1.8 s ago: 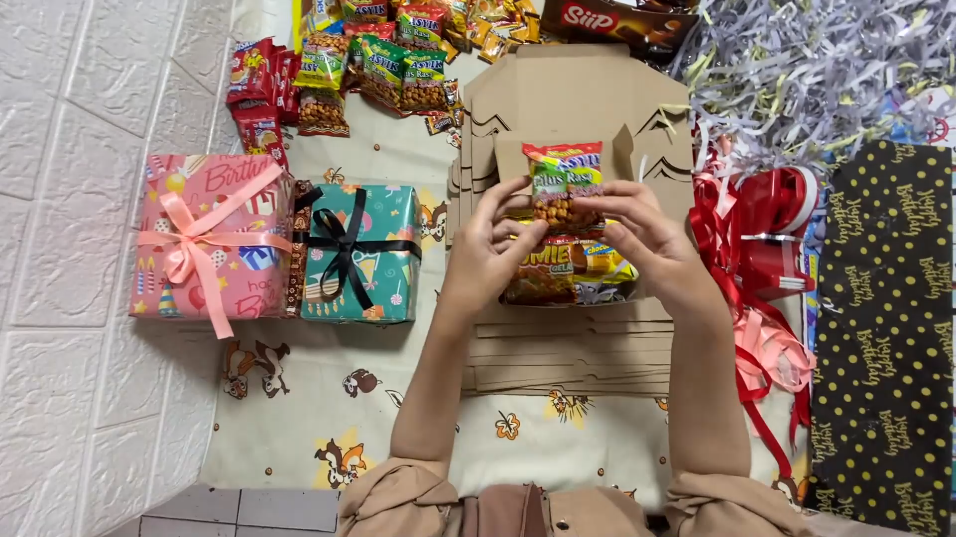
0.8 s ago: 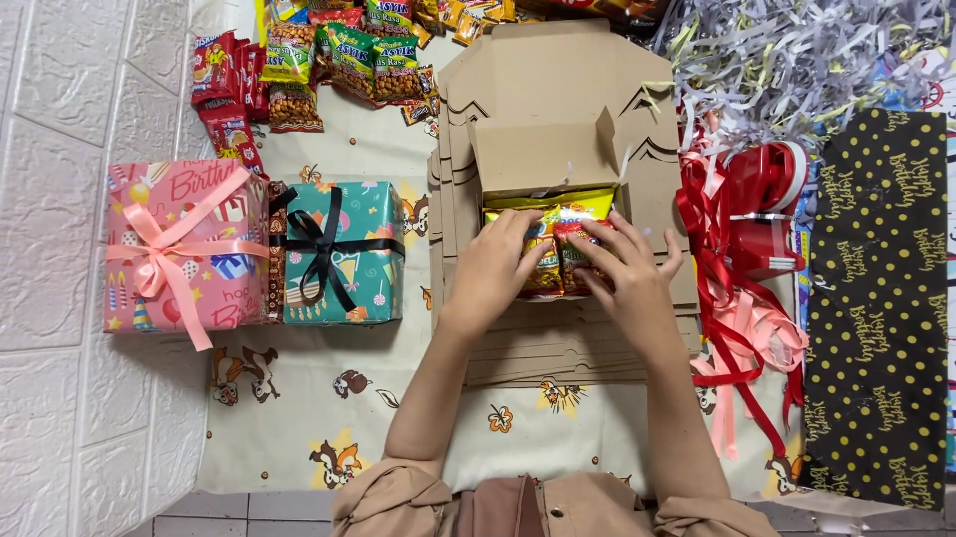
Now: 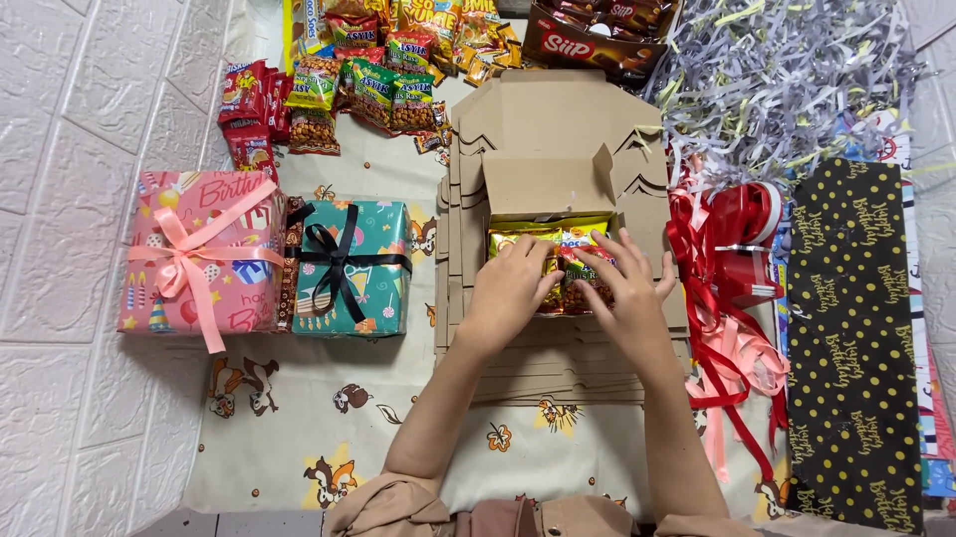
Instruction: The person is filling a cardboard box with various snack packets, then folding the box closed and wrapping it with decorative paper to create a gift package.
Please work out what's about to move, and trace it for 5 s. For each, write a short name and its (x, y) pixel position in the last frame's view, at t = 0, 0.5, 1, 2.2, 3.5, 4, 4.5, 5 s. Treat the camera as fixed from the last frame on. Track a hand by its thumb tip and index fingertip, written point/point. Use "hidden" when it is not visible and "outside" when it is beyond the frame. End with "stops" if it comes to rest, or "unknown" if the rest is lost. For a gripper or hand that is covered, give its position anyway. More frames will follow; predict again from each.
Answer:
brown Siip snack bar: hidden hidden hidden (599, 229) (535, 240) (520, 232) stops
left hand: (558, 274)/(551, 247) (547, 272)/(557, 247) (528, 246)/(533, 222) (512, 266)/(516, 248) (499, 257)/(508, 243) (440, 240)/(451, 229) (381, 241)/(386, 234) (370, 227)/(379, 213)
right hand: (578, 283)/(575, 253) (632, 63)/(621, 50) (616, 49)/(597, 41) (624, 225)/(638, 212) (559, 233)/(556, 231) (515, 198)/(505, 183) (294, 169)/(280, 162) (280, 174)/(273, 165)

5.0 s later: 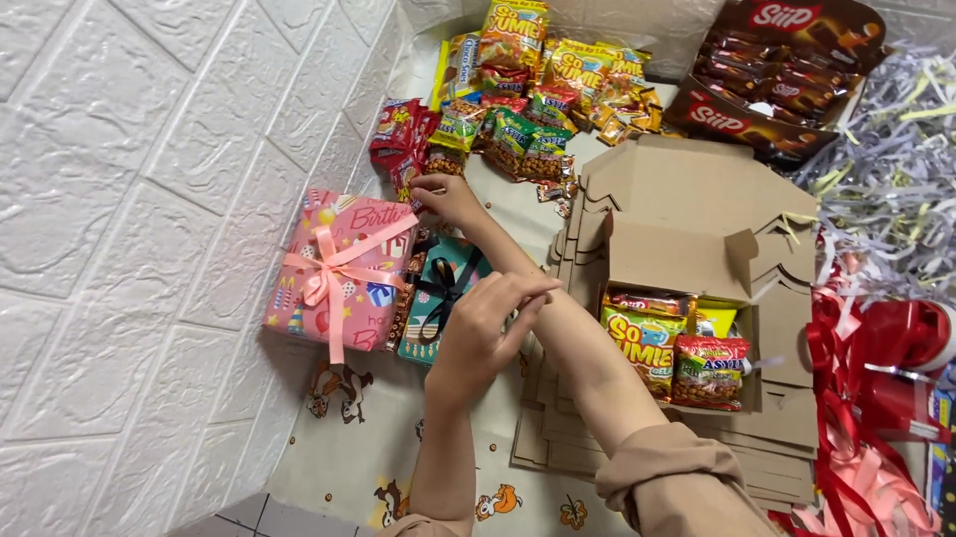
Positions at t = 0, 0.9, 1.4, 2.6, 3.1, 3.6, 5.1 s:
red and green Asyik snack packet: (710, 373) (710, 373) (710, 373) (705, 389) (727, 430) stops
red Biskuat packet: (406, 176) (765, 316) (715, 344) (734, 350) (762, 389) stops
left hand: (547, 294)/(561, 282) (645, 379)/(654, 359) (622, 421)/(587, 326) (644, 427)/(610, 330) (614, 329)/(628, 305) (592, 268)/(609, 257) (563, 256)/(582, 244)
right hand: (416, 194)/(410, 184) (777, 301)/(787, 281) (703, 327)/(700, 318) (709, 370)/(703, 353) (740, 311)/(735, 295) (591, 195)/(568, 190) (584, 190)/(583, 185)

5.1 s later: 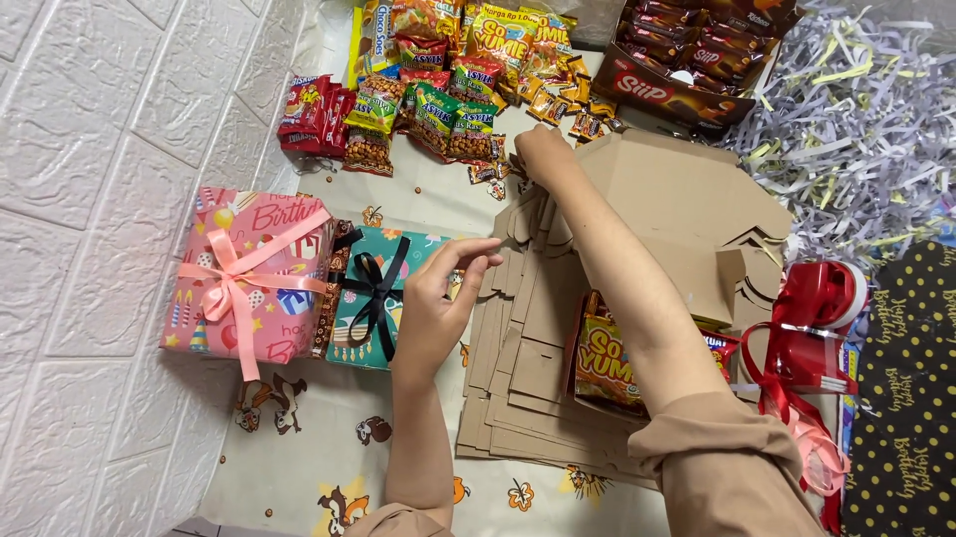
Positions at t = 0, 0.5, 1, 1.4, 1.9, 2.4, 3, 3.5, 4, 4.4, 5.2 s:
handful of gold-wrapped candies: hidden (538, 123) (600, 323) (591, 343) (503, 307) (453, 297) (460, 298) (475, 306) (500, 322) (535, 329) (531, 328)
small bunch of gold-wrapped candies: hidden hidden hidden hidden (517, 174) (492, 174) (495, 179) (593, 167) (705, 407) (617, 416) (630, 408)
left hand: (485, 255)/(504, 240) (478, 237)/(488, 218) (558, 279)/(588, 286) (588, 329)/(609, 277) (497, 286)/(496, 268) (443, 273)/(439, 257) (453, 273)/(449, 256) (468, 284)/(463, 264) (495, 296)/(495, 281) (529, 299)/(528, 279) (524, 301)/(525, 284)
right hand: (530, 167)/(529, 162) (525, 134)/(526, 115) (631, 353)/(592, 305) (676, 329)/(663, 306) (553, 168)/(544, 159) (491, 182)/(504, 147) (501, 198)/(494, 187) (572, 192)/(576, 143) (698, 415)/(703, 394) (622, 414)/(626, 379) (646, 402)/(642, 386)

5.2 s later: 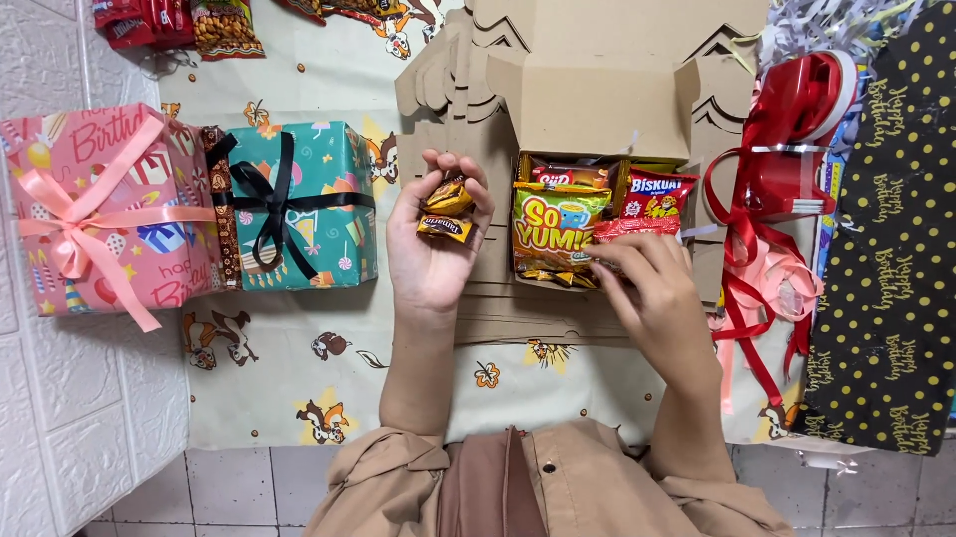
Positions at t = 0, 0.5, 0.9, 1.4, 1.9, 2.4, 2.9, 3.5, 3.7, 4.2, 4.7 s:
handful of gold-wrapped candies: (447, 207) (504, 224) (544, 242) (458, 213) (541, 241) (564, 255) (516, 223) (502, 223) (449, 210) (471, 219) (475, 222)
left hand: (432, 176)/(427, 153) (494, 189)/(490, 165) (535, 197)/(551, 174) (441, 173)/(440, 148) (534, 199)/(546, 174) (571, 211)/(619, 174) (505, 186)/(534, 141) (491, 180)/(508, 137) (432, 171)/(437, 131) (457, 178)/(462, 142) (462, 180)/(467, 143)
right hand: (593, 267)/(586, 250) (600, 283)/(591, 262) (570, 241)/(584, 236) (542, 276)/(550, 275) (573, 253)/(587, 218) (581, 257)/(586, 237) (594, 279)/(602, 274) (613, 316)/(709, 228) (609, 300)/(721, 222) (614, 298)/(626, 272) (604, 276)/(594, 249)

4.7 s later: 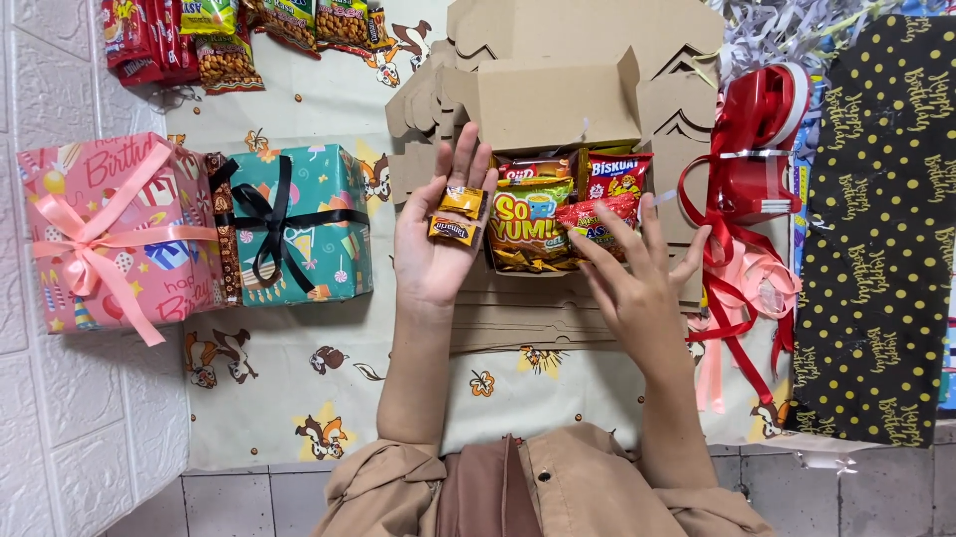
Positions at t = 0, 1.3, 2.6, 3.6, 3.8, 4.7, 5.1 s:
brown cardboard snack box: (568, 186) (568, 186) (568, 186) (568, 186) (568, 186) (564, 156) (557, 175)
handful of gold-wrapped candies: (456, 215) (562, 228) (652, 216) hidden hidden hidden hidden
left hand: (441, 176)/(444, 142) (492, 184)/(538, 149) (431, 177)/(438, 156) (442, 167)/(439, 148) (437, 170)/(440, 153) (468, 192)/(466, 194) (456, 195)/(458, 191)
right hand: (581, 262)/(569, 236) (565, 238)/(562, 213) (662, 217)/(662, 213) (628, 121)/(612, 110) (536, 46)/(514, 23) (473, 67)/(478, 77) (472, 193)/(486, 176)

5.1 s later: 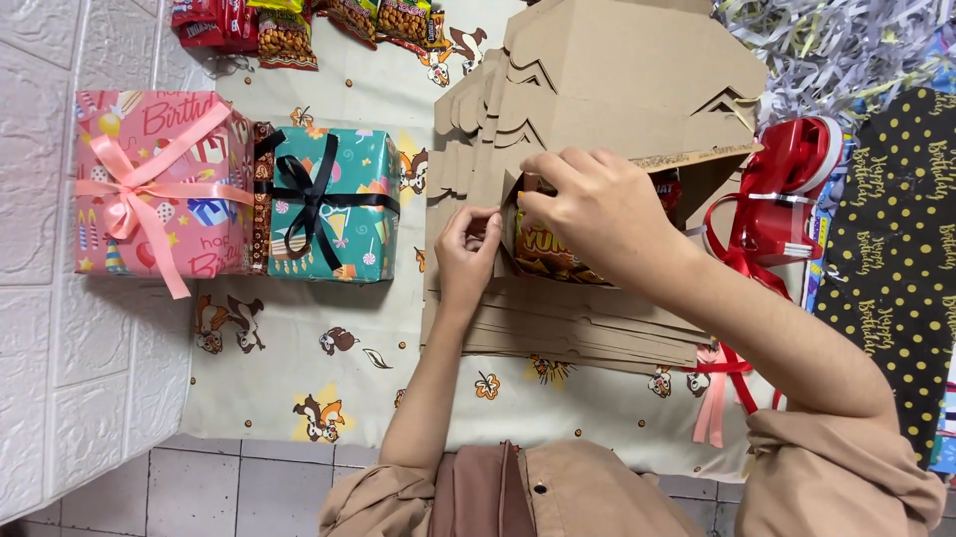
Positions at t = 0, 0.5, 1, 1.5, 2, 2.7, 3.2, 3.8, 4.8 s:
brown cardboard snack box: (605, 212) (608, 227) (605, 229) (601, 231) (613, 247) (605, 234) stops
left hand: (497, 217)/(499, 213) (504, 219)/(503, 213) (506, 219)/(505, 212) (510, 221)/(508, 214) (516, 227)/(507, 206) (497, 231)/(492, 206) (497, 232)/(495, 207) (498, 231)/(497, 207) (511, 221)/(509, 204)
right hand: (522, 216)/(538, 202) (519, 234)/(524, 210) (515, 242)/(513, 214) (509, 268)/(495, 236) (717, 262)/(713, 240) (518, 237)/(524, 225) (523, 235)/(523, 225) (521, 234)/(520, 225) (520, 252)/(517, 245)

